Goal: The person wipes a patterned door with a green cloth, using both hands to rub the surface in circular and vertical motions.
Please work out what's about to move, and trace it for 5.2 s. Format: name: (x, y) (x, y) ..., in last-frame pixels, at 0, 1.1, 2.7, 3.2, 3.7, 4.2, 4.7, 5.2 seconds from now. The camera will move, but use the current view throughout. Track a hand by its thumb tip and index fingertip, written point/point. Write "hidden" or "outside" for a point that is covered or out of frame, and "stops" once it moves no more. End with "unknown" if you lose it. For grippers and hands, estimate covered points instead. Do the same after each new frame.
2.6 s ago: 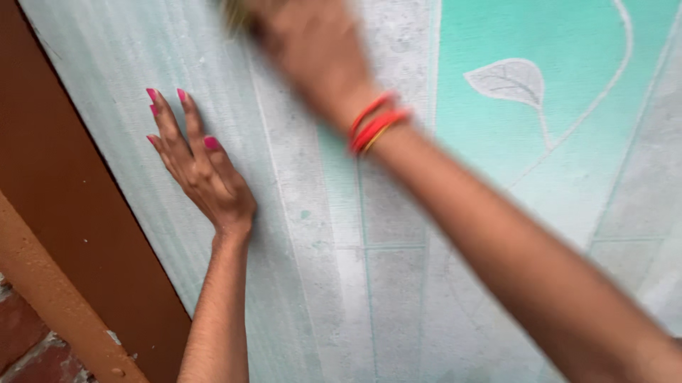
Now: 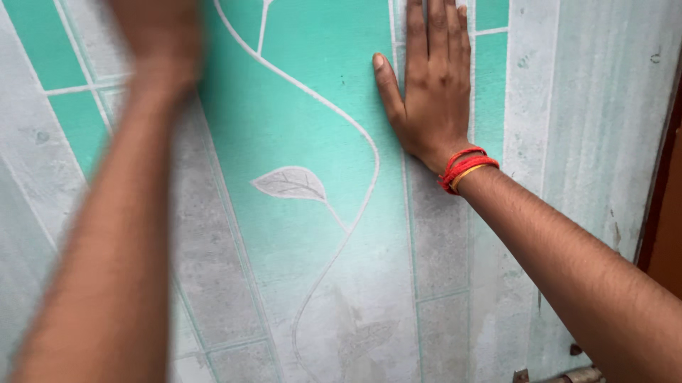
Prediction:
green cloth: hidden (42, 121) (87, 118) outside outside outside outside (15, 54)
right hand: (379, 57)/outside (385, 60)/outside (127, 139)/(99, 123) outside outside outside unknown

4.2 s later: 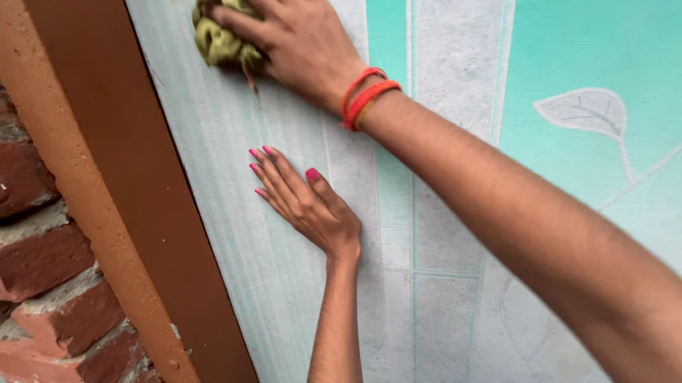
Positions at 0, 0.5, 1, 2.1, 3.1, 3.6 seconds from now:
green cloth: (227, 34) outside outside outside outside outside
left hand: (313, 173)/(267, 150) (317, 177)/(269, 150) (318, 174)/(271, 149) outside outside outside

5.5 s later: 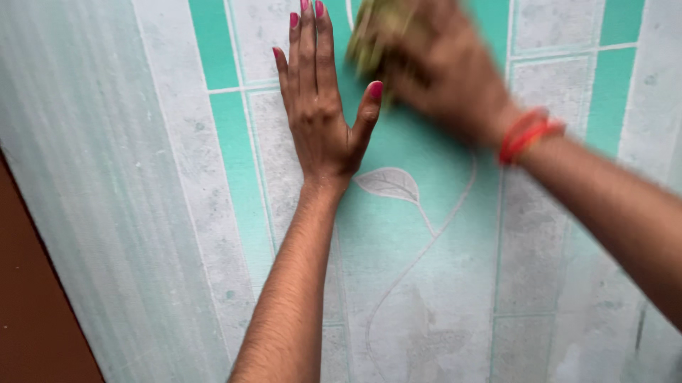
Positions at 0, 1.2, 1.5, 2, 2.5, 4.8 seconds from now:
green cloth: (382, 43) (400, 82) (319, 296) (222, 202) (231, 153) hidden
left hand: (384, 86)/(319, 24) (314, 135)/(294, 92) (255, 206)/(237, 169) (230, 272)/(193, 225) (225, 288)/(180, 240) unknown
right hand: (386, 77)/(383, 39) (392, 118)/(398, 65) (343, 307)/(299, 308) (227, 246)/(194, 207) (231, 194)/(226, 146) unknown

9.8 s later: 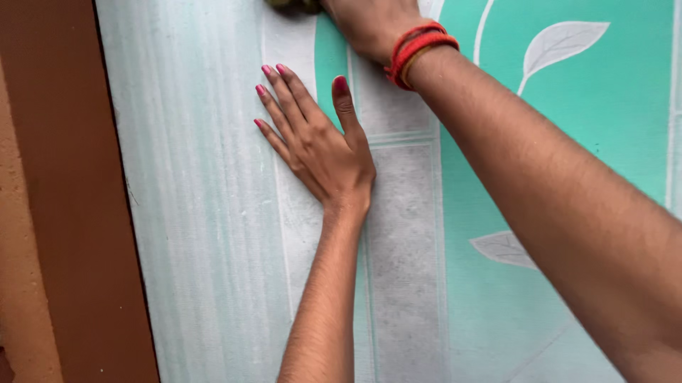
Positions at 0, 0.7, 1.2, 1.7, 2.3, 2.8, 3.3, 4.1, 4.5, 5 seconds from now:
green cloth: (292, 6) (225, 86) (237, 52) (366, 71) (491, 76) (470, 18) (540, 24) (539, 153) (468, 193) (489, 212)
left hand: (343, 87)/(279, 68) (237, 142)/(198, 116) (236, 142)/(200, 113) (289, 130)/(250, 102) (500, 82)/(507, 25) (510, 23)/outside (561, 9)/(542, 29) (547, 195)/(552, 109) (464, 225)/(446, 172) (447, 190)/(437, 144)
right hand: (311, 16)/(311, 5) (248, 114)/(218, 75) (271, 77)/(256, 45) (404, 97)/(390, 43) (551, 114)/(588, 41) (605, 69)/(648, 0) (611, 72)/(659, 3) (524, 206)/(545, 97) (487, 228)/(491, 171) (484, 264)/(492, 229)

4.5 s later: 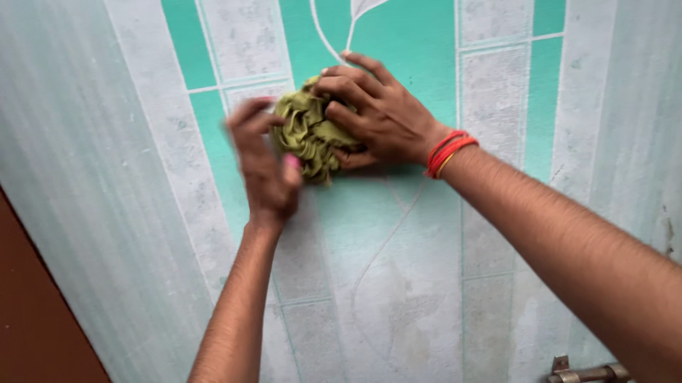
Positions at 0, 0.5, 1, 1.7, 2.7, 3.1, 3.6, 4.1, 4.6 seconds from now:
green cloth: (311, 128) (338, 142) (484, 103) (562, 126) (628, 241) (671, 246) outside (672, 152) (652, 150)
left hand: (303, 153)/(287, 111) (300, 127)/(286, 87) (400, 161)/(375, 121) (530, 203)/(523, 171) (578, 310)/(581, 269) (539, 209)/(532, 172) (601, 143)/(630, 96) (608, 172)/(652, 128) (588, 180)/(608, 139)
right hand: (331, 155)/(324, 107) (341, 185)/(340, 156) (457, 143)/(480, 103) (537, 165)/(558, 124) (625, 275)/(645, 240) (617, 242)/(661, 235) (648, 116)/outside (633, 184)/(677, 153) (621, 188)/(657, 149)

